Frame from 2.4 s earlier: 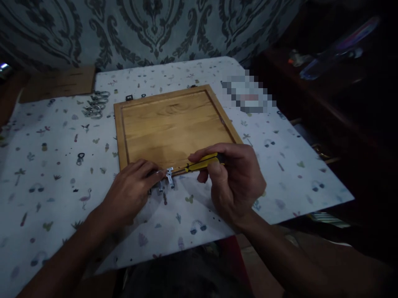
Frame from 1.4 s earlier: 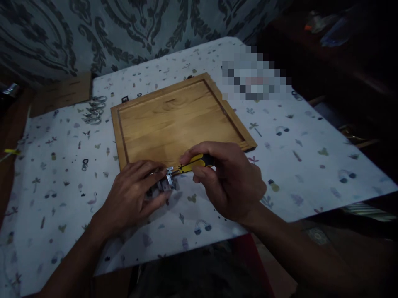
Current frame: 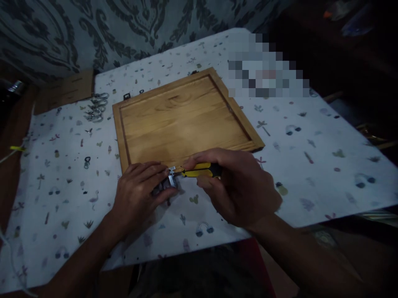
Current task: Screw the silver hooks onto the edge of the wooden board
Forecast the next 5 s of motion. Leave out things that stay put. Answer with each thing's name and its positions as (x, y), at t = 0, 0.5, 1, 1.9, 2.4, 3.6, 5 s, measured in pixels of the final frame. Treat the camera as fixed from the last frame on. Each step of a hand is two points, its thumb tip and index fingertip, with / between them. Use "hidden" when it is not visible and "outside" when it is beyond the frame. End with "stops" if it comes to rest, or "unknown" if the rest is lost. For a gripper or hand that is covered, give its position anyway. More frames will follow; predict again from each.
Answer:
yellow and black screwdriver: (197, 171) (203, 168) (200, 170) (194, 172) (195, 173) (194, 173) (188, 174)
left hand: (176, 185)/(172, 174) (177, 186)/(172, 174) (177, 186)/(171, 173) (175, 184)/(170, 175) (178, 187)/(172, 174) (177, 185)/(172, 175) (175, 187)/(166, 167)
right hand: (188, 177)/(178, 171) (198, 168)/(193, 162) (192, 168)/(189, 169) (182, 171)/(182, 170) (183, 169)/(182, 172) (182, 172)/(180, 169) (177, 171)/(180, 172)

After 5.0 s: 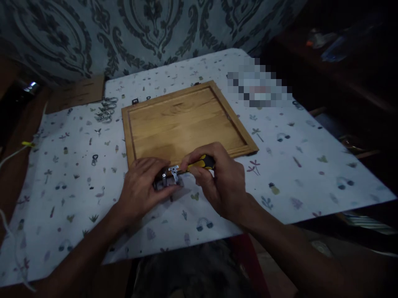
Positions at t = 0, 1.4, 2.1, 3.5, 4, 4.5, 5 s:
left hand: (179, 183)/(171, 165) (90, 135)/(99, 132) (93, 137)/(99, 136) (172, 166)/(170, 164) (173, 170)/(175, 168) (176, 171)/(178, 171) (173, 172)/(176, 170)

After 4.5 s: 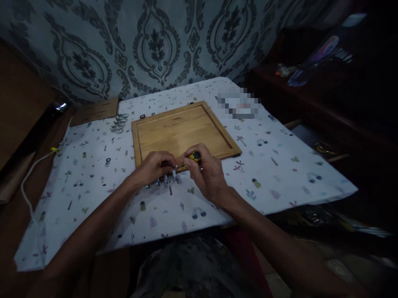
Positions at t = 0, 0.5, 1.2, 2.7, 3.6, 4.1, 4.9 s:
yellow and black screwdriver: (191, 158) (191, 158) (191, 158) (189, 157) (195, 157) (197, 156) (200, 155)
left hand: (175, 169)/(177, 169) (173, 169)/(176, 168) (173, 167)/(175, 168) (111, 140)/(113, 140) (169, 166)/(167, 169) (174, 169)/(171, 172) (177, 169)/(171, 172)
right hand: (183, 156)/(184, 159) (183, 157)/(184, 160) (183, 157)/(184, 159) (183, 156)/(184, 159) (187, 155)/(187, 157) (190, 154)/(189, 157) (193, 153)/(191, 155)

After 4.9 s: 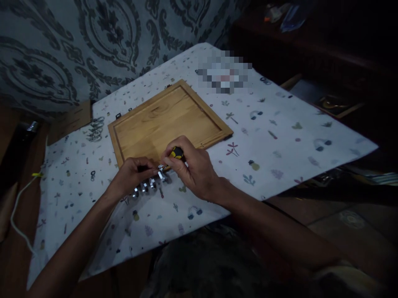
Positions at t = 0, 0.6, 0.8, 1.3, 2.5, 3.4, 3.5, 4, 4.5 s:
left hand: (161, 171)/(157, 175) (162, 170)/(156, 175) (162, 170)/(156, 174) (161, 171)/(152, 175) (162, 173)/(155, 174) (152, 174)/(155, 171) (156, 181)/(156, 171) (164, 180)/(156, 170) (163, 181)/(159, 170)

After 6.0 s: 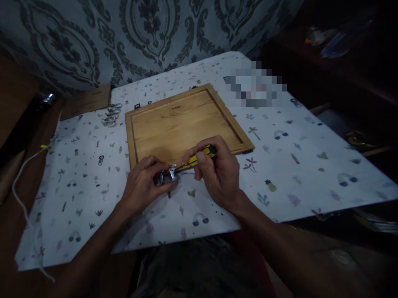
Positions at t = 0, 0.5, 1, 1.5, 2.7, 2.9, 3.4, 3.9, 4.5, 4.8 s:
yellow and black screwdriver: (197, 158) (187, 163) (170, 169) (171, 170) (164, 161) (167, 158) (180, 153) (173, 149) (179, 147) (182, 147)
right hand: (194, 152)/(193, 153) (189, 157)/(187, 156) (167, 165)/(168, 164) (165, 167)/(166, 164) (152, 156)/(165, 156) (160, 153)/(161, 144) (164, 152)/(177, 148) (156, 145)/(169, 141) (170, 145)/(173, 135) (173, 143)/(178, 132)

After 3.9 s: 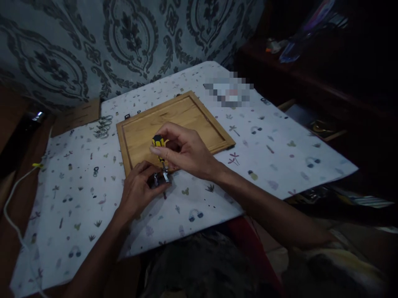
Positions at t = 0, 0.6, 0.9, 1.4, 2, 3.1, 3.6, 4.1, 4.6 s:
yellow and black screwdriver: (160, 151) (166, 150) (168, 149) (170, 149) (172, 152) (155, 153) (163, 147) (162, 149) (160, 151)
right hand: (145, 150)/(157, 146) (157, 149)/(160, 140) (160, 146)/(164, 137) (162, 145)/(167, 135) (163, 148)/(166, 138) (142, 146)/(137, 140) (151, 136)/(159, 130) (150, 138)/(158, 133) (147, 143)/(156, 137)

